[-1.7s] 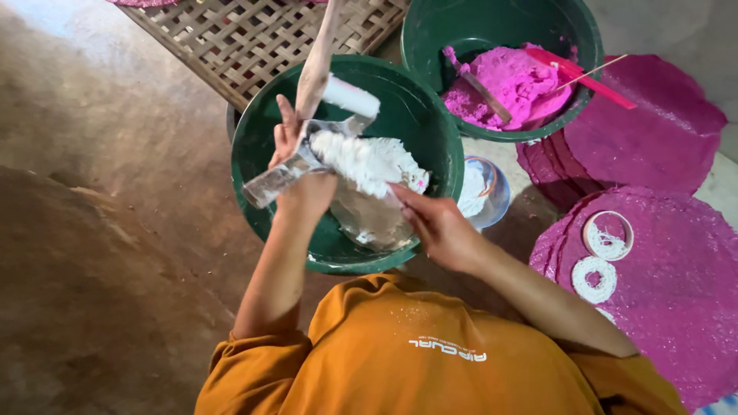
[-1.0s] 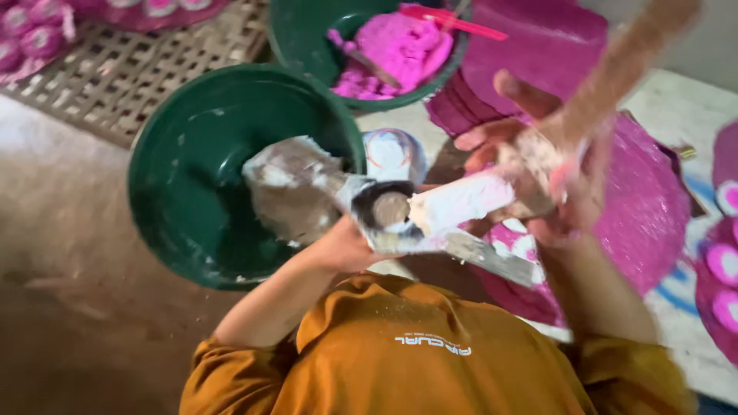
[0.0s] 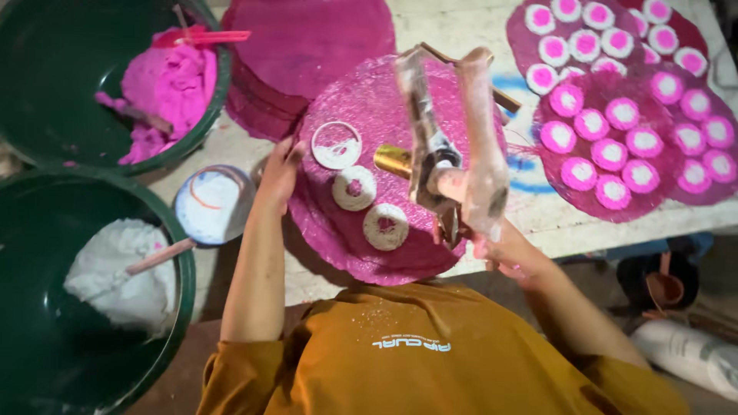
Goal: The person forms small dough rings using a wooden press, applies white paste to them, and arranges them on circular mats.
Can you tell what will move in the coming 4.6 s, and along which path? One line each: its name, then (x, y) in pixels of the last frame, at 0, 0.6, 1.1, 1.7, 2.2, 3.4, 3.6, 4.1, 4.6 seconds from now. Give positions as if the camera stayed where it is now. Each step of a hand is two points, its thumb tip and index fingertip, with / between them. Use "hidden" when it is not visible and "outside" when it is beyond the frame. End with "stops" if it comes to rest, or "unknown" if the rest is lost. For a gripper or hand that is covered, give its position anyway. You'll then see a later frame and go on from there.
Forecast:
wooden press base with brass barrel: (429, 161) (405, 171) hidden hidden hidden (274, 204) (350, 224) (359, 161) (365, 165)
wooden press plunger: (482, 179) (455, 179) (192, 297) (100, 358) (47, 391) (328, 154) (396, 183) (387, 133) (385, 140)
round pink mesh mat: (392, 167) (407, 159) stops
left hand: (305, 144)/(297, 131) (333, 224)/(292, 189) (241, 313)/(253, 278) (154, 375)/(191, 328) (141, 377)/(166, 327) (186, 277)/(161, 156) (174, 171)/(232, 91) (240, 88)/(265, 94) (257, 91)/(280, 98)
right hand: (481, 257)/(459, 197) (456, 252)/(420, 218) (380, 237)/(377, 222) (363, 193)/(356, 188) (363, 193)/(359, 186) (374, 186)/(339, 196) (456, 189)/(438, 212) (435, 140)/(438, 164) (415, 151)/(431, 177)

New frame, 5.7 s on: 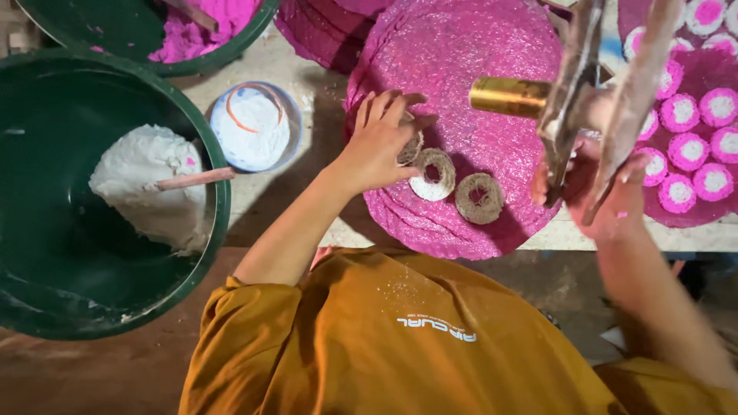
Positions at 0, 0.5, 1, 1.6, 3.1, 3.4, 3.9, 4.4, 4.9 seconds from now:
wooden press base with brass barrel: (559, 106) (594, 145) (597, 152) (582, 172) (548, 167) (537, 168) (528, 168) (613, 127) (431, 157)
wooden press plunger: (628, 115) (660, 164) (663, 155) hidden hidden hidden hidden (676, 124) (471, 132)
pale plastic ring mold: (399, 138) (400, 132) (414, 130) (400, 169) (400, 169) (400, 169) (400, 169) (402, 138) (385, 137)
round pink mesh mat: (461, 121) (461, 121) (461, 121) (436, 124) (458, 123) stops
left hand: (416, 171)/(425, 125) (393, 167)/(401, 131) (404, 168)/(382, 93) (346, 98)/(345, 74) (521, 258)/(532, 255) (506, 256)/(514, 250) (486, 223)/(503, 222) (397, 173)/(398, 161) (317, 55)/(384, 42)
right hand: (645, 160)/(554, 154) (662, 222)/(564, 196) (655, 223)/(559, 200) (555, 220)/(534, 225) (545, 193)/(502, 226) (538, 188)/(492, 228) (540, 185)/(490, 230) (646, 183)/(559, 182) (528, 145)/(487, 183)

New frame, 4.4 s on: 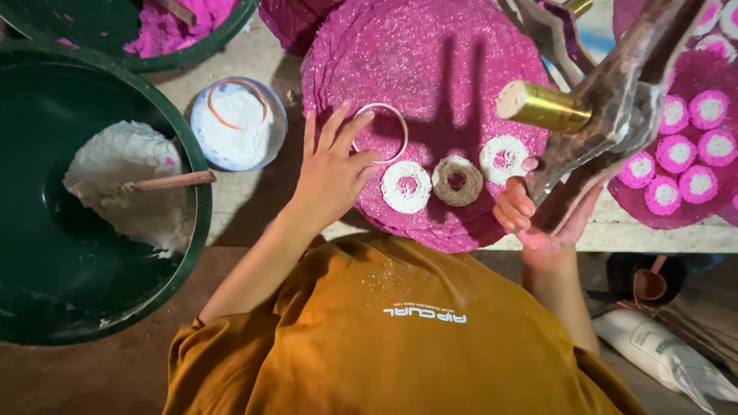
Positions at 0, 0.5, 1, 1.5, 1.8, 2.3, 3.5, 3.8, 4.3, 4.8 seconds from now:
wooden press base with brass barrel: (582, 124) (408, 152) (365, 122) (370, 112) (354, 124) (386, 96) (482, 98) (415, 300) (324, 347) (106, 269)
wooden press plunger: (640, 121) (446, 127) (390, 97) (393, 87) (375, 102) (410, 71) (527, 86) (494, 345) (450, 364) (149, 165)
pale plastic ring mold: (379, 134) (375, 82) stops
left hand: (376, 170)/(377, 159) (291, 47)/(357, 36) (235, 32)/(274, 56) (253, 20)/(285, 51) (231, 32)/(267, 61) (295, 34)/(328, 34) (415, 146)/(417, 43) (444, 322)/(466, 289) (305, 315)/(315, 318) (146, 296)/(166, 265)
right hand: (615, 178)/(533, 178) (502, 141)/(465, 180) (425, 110)/(447, 144) (425, 104)/(435, 104) (408, 113)/(427, 132) (441, 92)/(456, 108) (530, 161)/(511, 144) (520, 324)/(518, 241) (508, 368)/(474, 315) (205, 80)/outside

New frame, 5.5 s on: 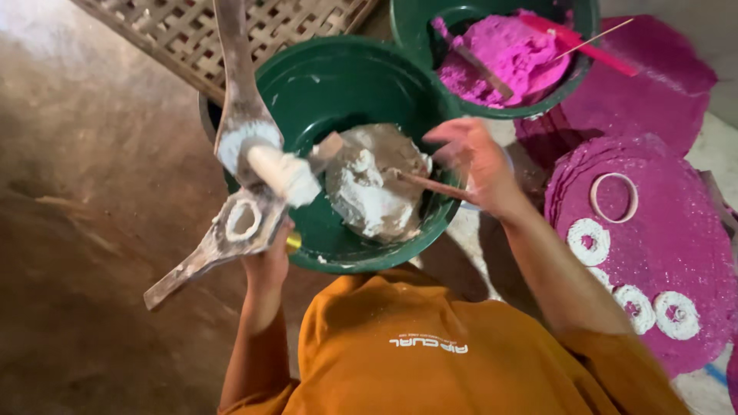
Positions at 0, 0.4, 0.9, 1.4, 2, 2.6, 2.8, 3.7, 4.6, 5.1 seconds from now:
wooden press base with brass barrel: (242, 221) (270, 188) (342, 204) (288, 151) (324, 174) (310, 184) (332, 176) (296, 145) (528, 263) (617, 283)
wooden press plunger: (251, 138) (271, 112) (395, 153) (295, 77) (356, 97) (360, 113) (381, 118) (289, 68) (730, 326) (688, 305)
wooden spatula for white dough: (432, 184) (452, 184) (437, 188) (368, 186) (393, 168) (386, 169) (447, 161) (372, 182) (395, 219) (395, 219)
left hand: (288, 219)/(272, 203) (296, 169)/(267, 145) (354, 209)/(348, 181) (311, 155)/(295, 124) (322, 152)/(300, 108) (333, 189)/(320, 145) (354, 191)/(348, 147) (313, 149)/(264, 104) (537, 298)/(551, 263) (626, 315)/(647, 282)
right hand: (470, 144)/(449, 133) (465, 195)/(449, 186) (424, 215)/(403, 197) (402, 214)/(377, 183) (420, 173)/(412, 172) (429, 185)/(418, 175) (378, 194)/(378, 188) (385, 197)/(374, 177) (682, 324)/outside (697, 370)/(668, 288)

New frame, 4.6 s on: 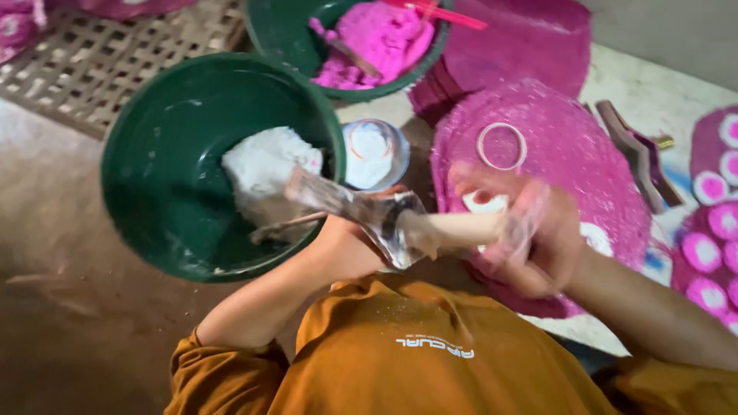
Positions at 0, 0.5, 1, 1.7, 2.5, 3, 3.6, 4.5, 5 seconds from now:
wooden press base with brass barrel: (394, 228) (485, 220) (615, 190) (570, 176) (485, 154) (497, 148) (513, 176) (697, 220) (589, 201)
wooden press plunger: (513, 231) (546, 220) (680, 224) (627, 189) (521, 140) (531, 140) (549, 167) outside (638, 192)
pale plastic ring mold: (502, 146) (502, 146) (502, 146) (502, 146) (502, 146) (502, 146) (502, 146) (546, 178) (555, 178)
round pink mesh mat: (540, 190) (540, 190) (511, 192) (533, 174) stops
left hand: (411, 258)/(413, 221) (499, 247)/(510, 212) (437, 156)/(425, 117) (466, 186)/(473, 144) (415, 69)/(437, 79) (443, 67)/(457, 79) (460, 110)/(480, 106) (521, 204)/(555, 149) (561, 91)/(608, 107)
right hand: (492, 241)/(505, 190) (559, 276)/(533, 211) (625, 281)/(591, 228) (614, 240)/(559, 216) (558, 162)/(546, 184) (559, 160)/(543, 176) (584, 188)/(567, 221) outside/(661, 251) (664, 222)/(606, 245)

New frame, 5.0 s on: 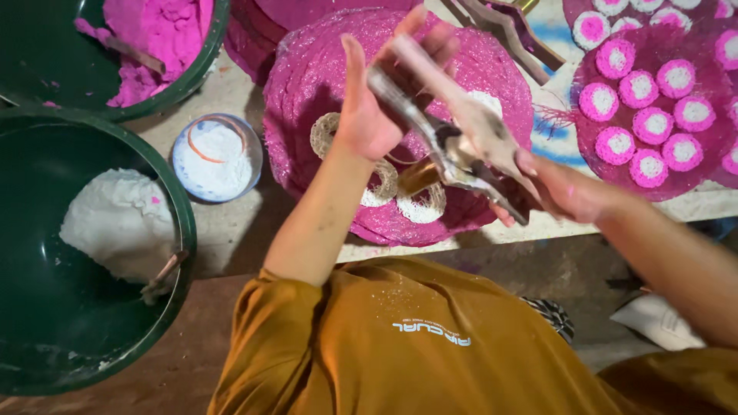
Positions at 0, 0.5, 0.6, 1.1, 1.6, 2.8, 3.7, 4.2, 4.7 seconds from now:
wooden press base with brass barrel: (444, 156) (405, 131) (411, 133) (394, 120) (501, 106) (390, 222) outside outside outside
wooden press plunger: (487, 129) (427, 103) (436, 104) (413, 96) (535, 91) (429, 255) (106, 357) outside outside
wooden spatula for white dough: (167, 271) (167, 271) (167, 271) (167, 271) (167, 271) (167, 271) (142, 326) (129, 355) (53, 309)
left hand: (349, 47)/(415, 45) (306, 46)/(335, 67) (318, 49)/(344, 70) (300, 32)/(325, 57) (418, 104)/(412, 76) (469, 285)/(456, 289) outside outside outside
right hand: (526, 149)/(489, 182) (459, 116)/(476, 153) (465, 115)/(488, 151) (443, 116)/(450, 125) (572, 113)/(549, 144) (473, 299)/(473, 211) (96, 300)/(87, 280) (154, 331)/(147, 330) (80, 311)/(73, 304)

